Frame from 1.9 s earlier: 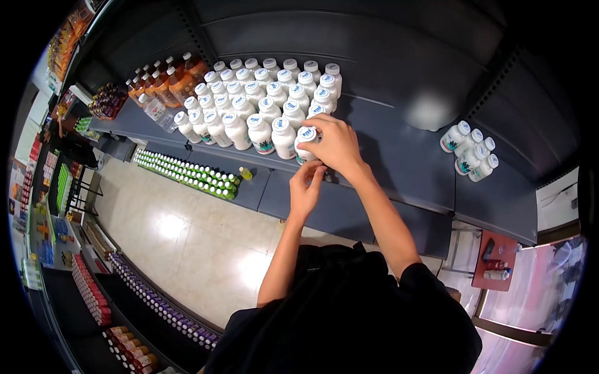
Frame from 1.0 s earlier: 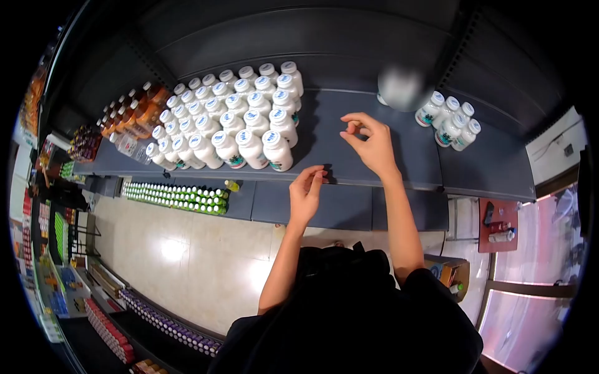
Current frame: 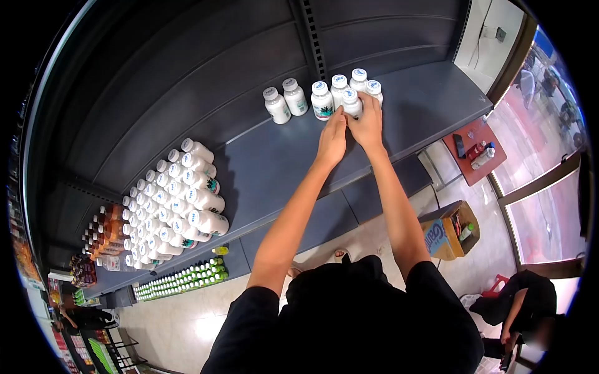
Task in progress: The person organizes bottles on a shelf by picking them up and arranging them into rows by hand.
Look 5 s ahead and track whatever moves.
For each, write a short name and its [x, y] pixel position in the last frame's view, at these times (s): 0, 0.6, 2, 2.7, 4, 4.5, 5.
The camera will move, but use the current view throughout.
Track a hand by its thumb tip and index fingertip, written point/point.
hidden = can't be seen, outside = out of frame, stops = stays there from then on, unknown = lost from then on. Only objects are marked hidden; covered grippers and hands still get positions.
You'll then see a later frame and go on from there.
white bottle with teal label: [352, 104] [261, 139] [205, 138] stops
white bottle with teal label: [276, 106] [276, 106] hidden [258, 117] [211, 155] stops
left hand: [341, 115]/[339, 106] [265, 163]/[274, 156] [239, 135]/[256, 127] [261, 134]/[269, 122] [236, 161]/[231, 157] [247, 155]/[248, 150] [286, 134]/[290, 129]
right hand: [349, 112]/[360, 93] [261, 149]/[266, 123] [242, 111]/[237, 97] [243, 112]/[245, 97] [200, 156]/[200, 142] [238, 105]/[237, 90] [285, 86]/[282, 77]

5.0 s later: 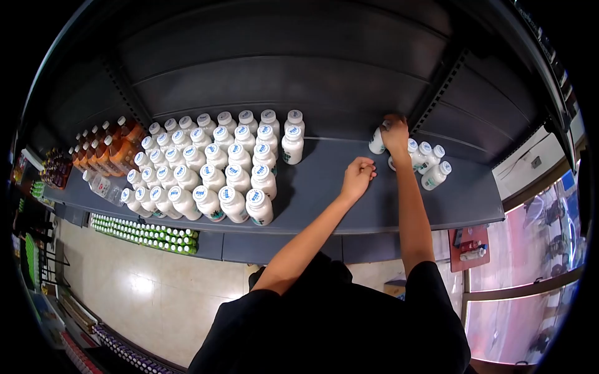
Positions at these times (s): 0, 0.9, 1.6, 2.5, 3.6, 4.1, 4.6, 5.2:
white bottle with teal label: [380, 138] [312, 152] [285, 163] [290, 158] stops
white bottle with teal label: [406, 152] [406, 152] [406, 152] [406, 152] [406, 152] [400, 153] [334, 170] [293, 183]
left hand: [369, 166]/[372, 163] [326, 174]/[324, 162] [307, 186]/[300, 173] [308, 185]/[301, 173] [371, 182]/[374, 174] [409, 180]/[404, 163] [342, 210]/[334, 191] [308, 211]/[298, 198]
right hand: [384, 125]/[386, 116] [312, 145]/[315, 136] [281, 157]/[284, 148] [288, 137]/[291, 120] [379, 142]/[382, 130] [405, 151]/[410, 143] [344, 169]/[346, 155] [294, 182]/[296, 167]

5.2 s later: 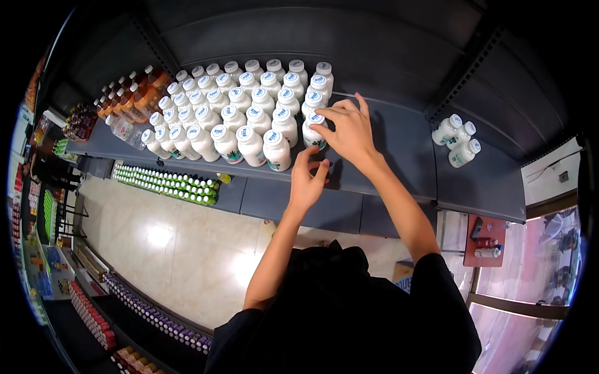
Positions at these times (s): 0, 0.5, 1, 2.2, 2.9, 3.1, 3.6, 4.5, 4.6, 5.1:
white bottle with teal label: [464, 153] [464, 153] [464, 153] [396, 142] [307, 150] [305, 148] [307, 153] stops
white bottle with teal label: [446, 129] [446, 129] [446, 129] [446, 129] [446, 129] [446, 129] [446, 129] [424, 121] [411, 111] [349, 113]
left hand: [327, 161]/[318, 147] [329, 163]/[322, 151] [411, 176]/[410, 165] [417, 188]/[411, 157] [317, 186]/[312, 170] [312, 181]/[305, 166] [367, 190]/[364, 173] [424, 148]/[424, 134] [411, 140]/[412, 125] [368, 145]/[359, 123]
right hand: [314, 127]/[318, 113] [310, 129]/[316, 112] [428, 129]/[437, 118] [397, 138]/[409, 122] [302, 154]/[311, 132] [301, 151]/[310, 130] [405, 130]/[414, 118] [429, 116]/[434, 105] [415, 108]/[419, 97] [353, 109]/[354, 93]

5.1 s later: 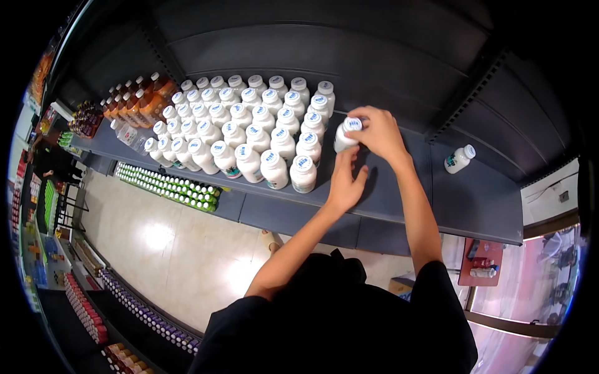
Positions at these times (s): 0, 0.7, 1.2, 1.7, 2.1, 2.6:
white bottle with teal label: [347, 135] [331, 177] stops
white bottle with teal label: [460, 159] [460, 159] [460, 159] [459, 157] [454, 160] [379, 146]
left hand: [364, 169]/[356, 146] [340, 210]/[340, 194] [348, 218]/[350, 206] [426, 207]/[432, 194] [442, 199]/[448, 188] [397, 190]/[399, 172]
right hand: [351, 133]/[353, 116] [331, 182]/[337, 162] [341, 169]/[347, 147] [458, 153]/[473, 145] [461, 155]/[471, 149] [384, 149]/[389, 132]

